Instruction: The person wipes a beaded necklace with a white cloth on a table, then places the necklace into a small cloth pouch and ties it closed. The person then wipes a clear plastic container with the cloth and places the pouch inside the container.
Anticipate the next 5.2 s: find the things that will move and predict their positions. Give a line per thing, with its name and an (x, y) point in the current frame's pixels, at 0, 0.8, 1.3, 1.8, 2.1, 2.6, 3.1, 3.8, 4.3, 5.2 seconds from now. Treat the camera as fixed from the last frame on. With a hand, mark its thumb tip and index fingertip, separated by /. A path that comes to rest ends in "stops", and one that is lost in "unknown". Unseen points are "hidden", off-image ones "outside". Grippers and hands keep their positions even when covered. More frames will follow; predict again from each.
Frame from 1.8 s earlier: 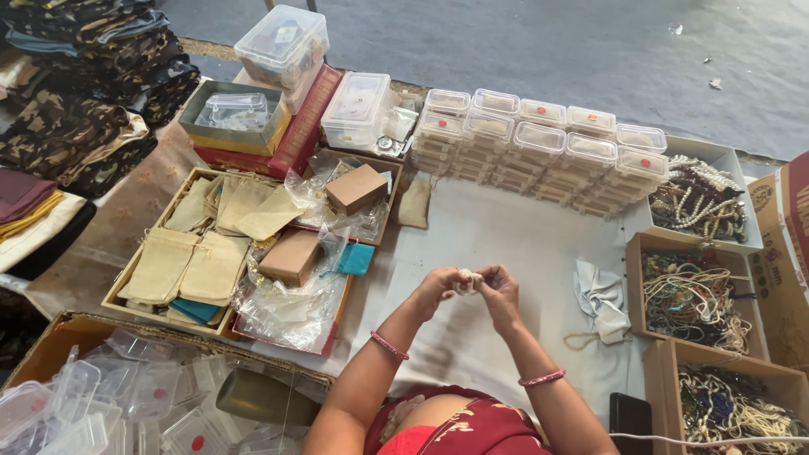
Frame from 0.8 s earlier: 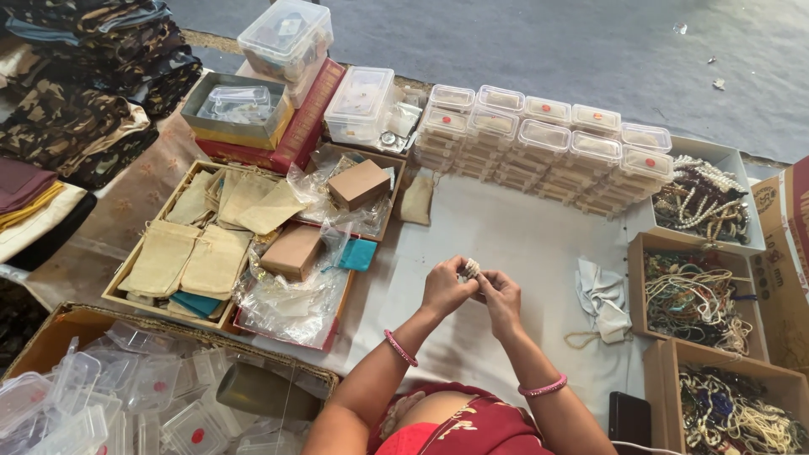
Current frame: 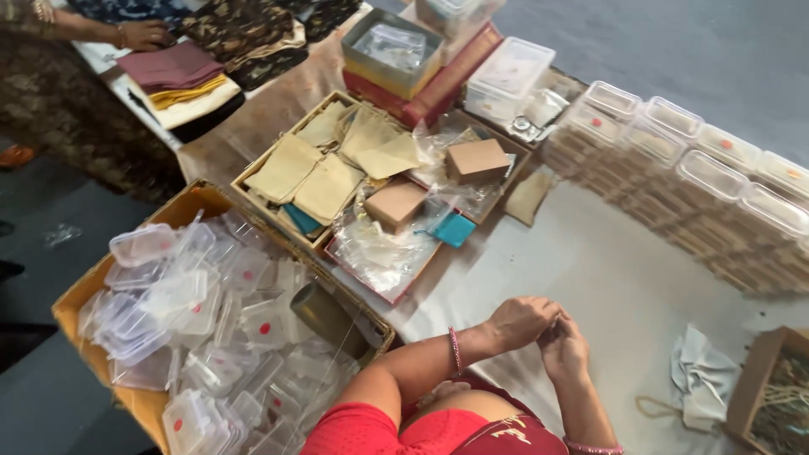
white beaded necklace: (573, 317) (566, 343) (562, 342) (564, 342) (564, 342) (565, 344) (562, 343) (563, 344) (564, 346) (534, 312)
small clear plastic bag: hidden hidden hidden hidden hidden hidden hidden hidden (403, 252) (498, 263)
left hand: (547, 318)/(552, 309) (396, 259)/(400, 246) (384, 239)/(392, 242) (384, 250)/(388, 248) (389, 235)/(386, 233) (397, 268)/(397, 251) (382, 245)/(389, 242) (384, 243)/(390, 239) (406, 251)/(406, 246) (495, 263)/(490, 261)
right hand: (566, 317)/(554, 305) (575, 337)/(571, 331) (569, 338)/(565, 329) (571, 338)/(565, 329) (571, 339)/(566, 330) (571, 340)/(567, 331) (570, 340)/(565, 331) (571, 342)/(566, 331) (570, 341)/(566, 332) (550, 308)/(540, 296)

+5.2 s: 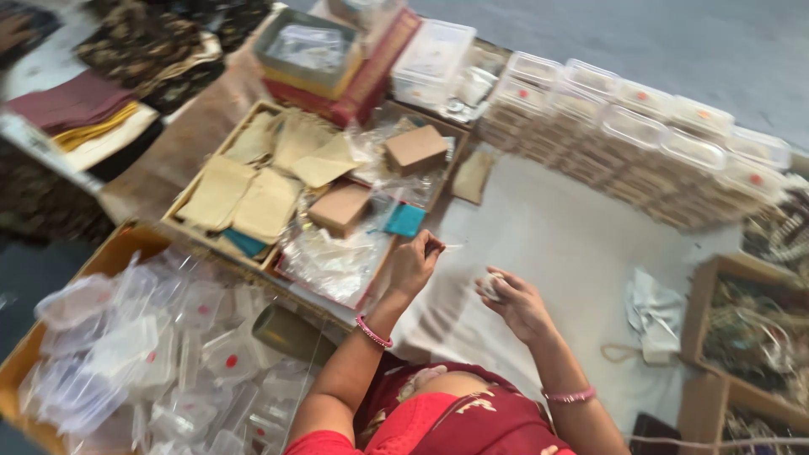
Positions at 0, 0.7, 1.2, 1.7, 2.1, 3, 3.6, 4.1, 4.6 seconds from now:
white beaded necklace: (489, 286) (514, 294) (515, 301) (527, 283) (520, 292) (513, 299) (536, 285) (515, 291) (508, 292)
small clear plastic bag: (445, 246) (502, 283) (501, 291) (503, 282) (500, 295) (504, 302) (501, 292) stops
left hand: (442, 247)/(437, 246) (510, 294)/(519, 265) (503, 332)/(526, 265) (514, 297)/(506, 262) (505, 309)/(506, 284) (505, 317)/(519, 290) (508, 306)/(511, 283) (513, 300)/(510, 276) (513, 297)/(510, 273)
right hand: (502, 278)/(492, 269) (522, 281)/(515, 278) (517, 285)/(511, 284) (524, 276)/(521, 266) (513, 288)/(507, 287) (514, 305)/(509, 295) (539, 272)/(531, 269) (512, 299)/(510, 283) (515, 283)/(520, 278)

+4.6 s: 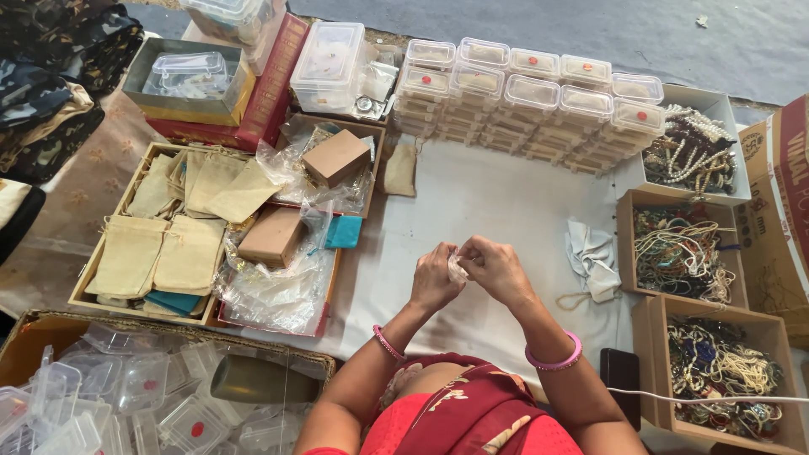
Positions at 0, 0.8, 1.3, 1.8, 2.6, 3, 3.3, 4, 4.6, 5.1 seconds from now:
white beaded necklace: (458, 269) (472, 273) (484, 255) stops
small clear plastic bag: (456, 269) (468, 266) (480, 257) (456, 256) (466, 257) (462, 256) (458, 256) (466, 256) (473, 255) (476, 257)
white wiping cloth: (592, 258) (592, 258) (592, 258) (484, 228) (491, 260) (468, 235) (486, 238) (475, 231) (516, 251) (494, 221)
left hand: (463, 273)/(454, 251) (463, 265)/(441, 237) (449, 255)/(437, 250) (440, 254)/(438, 247) (447, 261)/(451, 261) (447, 269)/(455, 266) (447, 266)/(454, 265) stops
right hand: (460, 261)/(463, 254) (480, 261)/(478, 254) (538, 251)/(558, 229) (486, 259)/(486, 240) (500, 286)/(498, 278) (469, 260)/(471, 240) (493, 263)/(503, 247) (455, 280)/(455, 256) (505, 278)/(506, 271) (466, 255)/(474, 231)

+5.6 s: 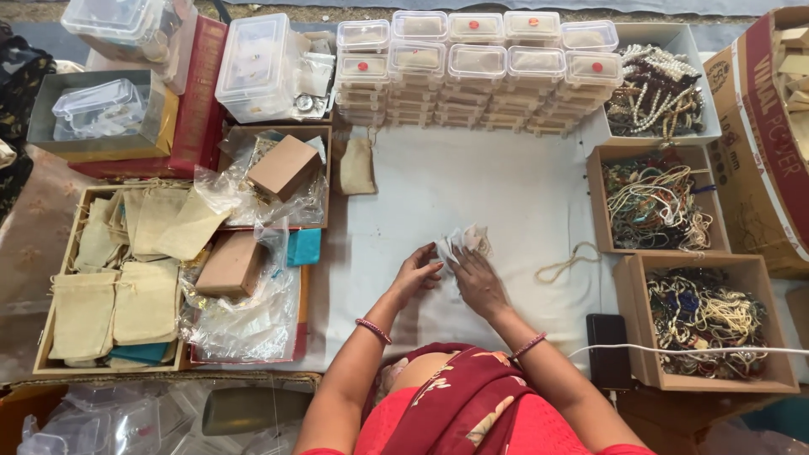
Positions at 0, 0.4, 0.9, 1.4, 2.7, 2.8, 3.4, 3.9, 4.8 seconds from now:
white beaded necklace: (467, 243) (467, 243) (467, 243) (467, 243) (474, 228) (475, 234) (477, 263) (481, 254) hidden
small clear plastic bag: (464, 244) (467, 245) (469, 245) (471, 244) (475, 227) (475, 234) (476, 268) (481, 253) (451, 251)
white wiping cloth: (466, 243) (488, 242) (472, 243) (542, 218) (565, 228) stops
beige drawstring pouch: (192, 226) (192, 226) (192, 226) (192, 226) (284, 156) (296, 146) (399, 244) (403, 244) (423, 236)
left hand: (440, 263)/(433, 244) (452, 260)/(446, 243) (446, 251)/(450, 242) (446, 259)/(446, 246) (229, 183)/(226, 174) (301, 177)/(293, 150) (423, 281)/(417, 269) (421, 266)/(424, 263) (443, 263)/(441, 239)
right hand: (461, 277)/(451, 256) (502, 246)/(497, 234) (467, 276)/(462, 255) (538, 239)/(541, 224) (459, 248)/(459, 238) (470, 239)/(469, 234) (480, 297)/(474, 284) (491, 254)/(491, 248) (461, 262)/(459, 257)

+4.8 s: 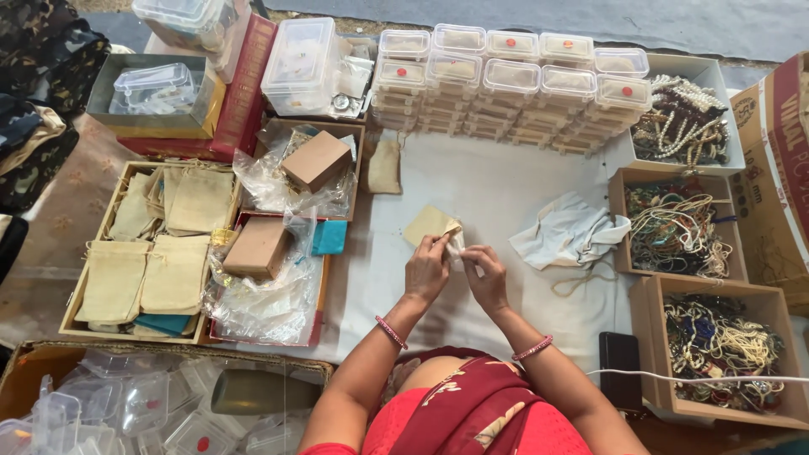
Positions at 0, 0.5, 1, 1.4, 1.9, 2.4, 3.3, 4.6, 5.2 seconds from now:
white wiping cloth: (569, 234) (569, 234) (569, 234) (569, 234) (569, 234) (569, 234) (475, 236) (483, 233) (573, 207)
beige drawstring pouch: (431, 229) (437, 232) (434, 231) (468, 242) (476, 245) (471, 250) hidden (447, 247) (462, 248)
left hand: (447, 258)/(447, 234) (452, 262)/(461, 243) (460, 262)/(468, 238) (467, 258)/(459, 245) (467, 257)/(463, 231) (445, 234)/(442, 231) (442, 269)/(443, 264) (452, 279)/(455, 270) (437, 270)/(439, 245)
right hand: (465, 258)/(464, 252) (460, 261)/(463, 252) (466, 249)/(476, 236) (469, 245)/(471, 244) (472, 242)/(481, 240) (490, 245)/(491, 234) (443, 272)/(441, 249) (474, 257)/(465, 245) (527, 239)/(541, 215)

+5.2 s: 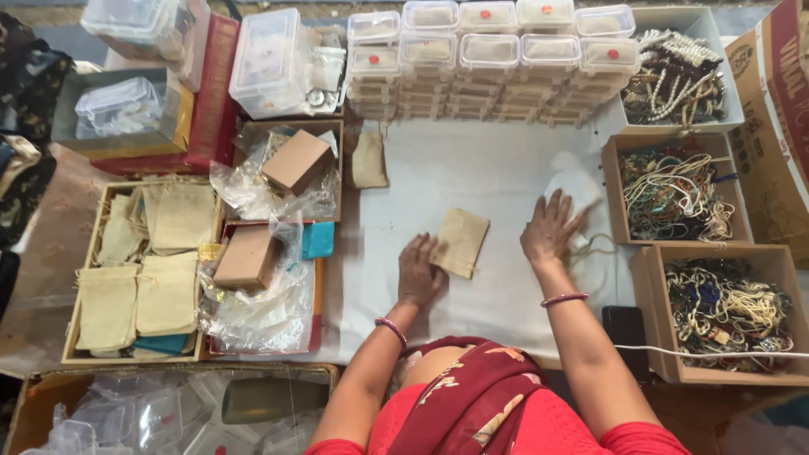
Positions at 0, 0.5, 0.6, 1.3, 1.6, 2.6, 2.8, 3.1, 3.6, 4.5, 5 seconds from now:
white wiping cloth: (571, 190) (562, 212) stops
left hand: (438, 266)/(437, 241) (437, 273)/(439, 258) (438, 274)/(440, 263) (449, 274)/(451, 263) (448, 274)/(451, 264) (455, 268)/(457, 261) (465, 272)/(465, 259) (461, 273)/(465, 260) (454, 274)/(461, 262) stops
right hand: (528, 225)/(539, 200) (483, 272)/(487, 270) (484, 273)/(489, 270) (492, 270)/(495, 266) (480, 291)/(486, 290) (494, 264)/(491, 261) (495, 273)/(500, 260) (496, 264)/(496, 257) (485, 264)/(477, 264) (466, 273)/(472, 268) (477, 265)/(479, 259)

